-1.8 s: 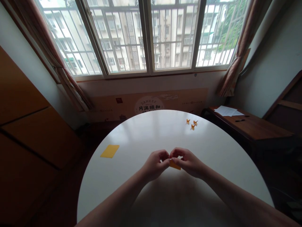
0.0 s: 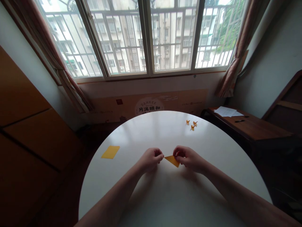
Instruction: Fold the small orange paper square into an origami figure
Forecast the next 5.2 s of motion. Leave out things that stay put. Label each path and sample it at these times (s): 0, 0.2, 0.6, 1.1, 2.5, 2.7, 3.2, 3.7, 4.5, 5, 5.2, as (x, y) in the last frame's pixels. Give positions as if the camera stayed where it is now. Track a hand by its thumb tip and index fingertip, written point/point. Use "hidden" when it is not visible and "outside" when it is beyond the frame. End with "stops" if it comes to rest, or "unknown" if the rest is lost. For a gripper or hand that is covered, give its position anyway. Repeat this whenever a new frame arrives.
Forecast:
small folded orange paper: (173, 161) (173, 163) (173, 167) (173, 173) (175, 181) (176, 182) (176, 182) (176, 181) stops
left hand: (163, 156)/(163, 160) (164, 158)/(167, 159) (166, 165)/(172, 166) (168, 168)/(171, 169) (174, 217)/(174, 213) (175, 213)/(176, 201) (175, 216)/(173, 214) (180, 211)/(177, 199) (192, 213)/(187, 192) (192, 207)/(185, 188) (192, 207)/(186, 188)
right hand: (176, 159)/(174, 158) (177, 162)/(173, 162) (176, 163)/(172, 166) (179, 175)/(176, 175) (180, 184)/(180, 186) (179, 184)/(181, 186) (180, 182)/(181, 184) (180, 178)/(183, 182) (181, 178)/(185, 181) stops

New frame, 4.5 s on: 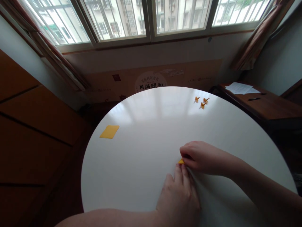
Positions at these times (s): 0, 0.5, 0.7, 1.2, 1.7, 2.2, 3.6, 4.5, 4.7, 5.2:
left hand: (197, 195)/(191, 173) (198, 190)/(191, 170) (198, 190)/(191, 171) (202, 190)/(195, 173) (201, 189)/(195, 172) (202, 190)/(195, 171) (203, 190)/(196, 172) (201, 191)/(194, 172) stops

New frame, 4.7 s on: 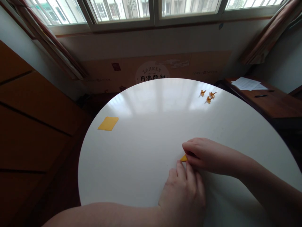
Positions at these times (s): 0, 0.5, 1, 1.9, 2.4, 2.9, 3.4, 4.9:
small folded orange paper: (184, 159) (184, 159) (186, 159) (189, 156) (189, 154) (189, 155) stops
left hand: (203, 190)/(196, 169) (202, 188)/(197, 171) (206, 193)/(199, 178) (207, 198)/(201, 180) (207, 197)/(202, 180) (208, 197)/(203, 180) (208, 199)/(202, 176) (201, 197)/(197, 183)

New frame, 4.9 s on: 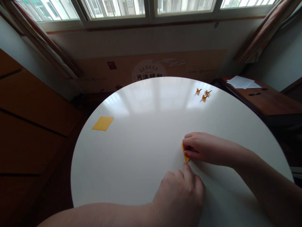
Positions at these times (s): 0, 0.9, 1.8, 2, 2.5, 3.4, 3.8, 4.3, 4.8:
small folded orange paper: (185, 155) (184, 151) (185, 151) (186, 152) (187, 150) (181, 152) (179, 142) (177, 139) (179, 137)
left hand: (197, 194)/(193, 181) (189, 192)/(190, 162) (187, 194)/(187, 164) (187, 191)/(187, 167) (187, 170)/(187, 161) (177, 156)/(179, 159) (183, 137)/(178, 138) (183, 134)/(179, 135) (185, 131)/(184, 138)
right hand: (187, 152)/(192, 157) (187, 152)/(191, 156) (194, 151)/(199, 150) (192, 143)/(196, 144) (189, 136)/(186, 135) (187, 136)/(184, 136) (188, 130)/(183, 127) (182, 138)/(183, 138) (183, 135)/(185, 138)

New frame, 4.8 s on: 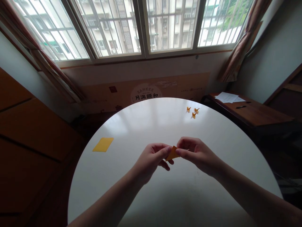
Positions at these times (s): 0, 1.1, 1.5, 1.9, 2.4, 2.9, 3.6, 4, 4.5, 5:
small folded orange paper: (172, 154) (172, 158) (171, 156) (171, 152) (169, 140) (172, 147) (173, 159) (171, 158) (173, 158) (173, 160)
left hand: (176, 148)/(176, 155) (173, 150)/(170, 158) (171, 151)/(169, 159) (172, 146)/(172, 155) (171, 145)/(170, 148) (171, 155)/(172, 154) (170, 154)/(171, 157) (170, 154)/(169, 156) (174, 153)/(172, 157) (176, 155)/(175, 159)
right hand: (175, 152)/(177, 154) (171, 153)/(176, 158) (171, 153)/(173, 156) (175, 152)/(175, 153) (176, 150)/(174, 145) (176, 146)/(176, 148) (173, 155)/(173, 157) (172, 156)/(174, 157) (173, 154)/(175, 156) (175, 156)/(177, 157)

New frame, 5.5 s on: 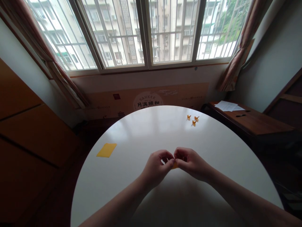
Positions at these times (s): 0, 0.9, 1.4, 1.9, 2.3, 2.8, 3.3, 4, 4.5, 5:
small folded orange paper: (175, 165) (172, 165) (168, 156) (173, 158) (174, 162) (174, 165) (175, 161) (174, 157) (174, 162) (174, 166)
left hand: (175, 161)/(174, 164) (169, 160)/(169, 161) (166, 152)/(165, 154) (169, 156)/(168, 158) (172, 158)/(171, 159) (171, 162)/(171, 164) (168, 161)/(169, 163) (173, 155)/(171, 157) (172, 158)/(173, 161) (173, 161)/(175, 164)
right hand: (176, 162)/(178, 164) (181, 166)/(181, 166) (181, 154)/(182, 156) (175, 153)/(176, 156) (172, 158)/(174, 160) (171, 160)/(174, 162) (174, 153)/(176, 157) (176, 149)/(178, 154) (172, 158)/(174, 160) (176, 164)/(177, 166)

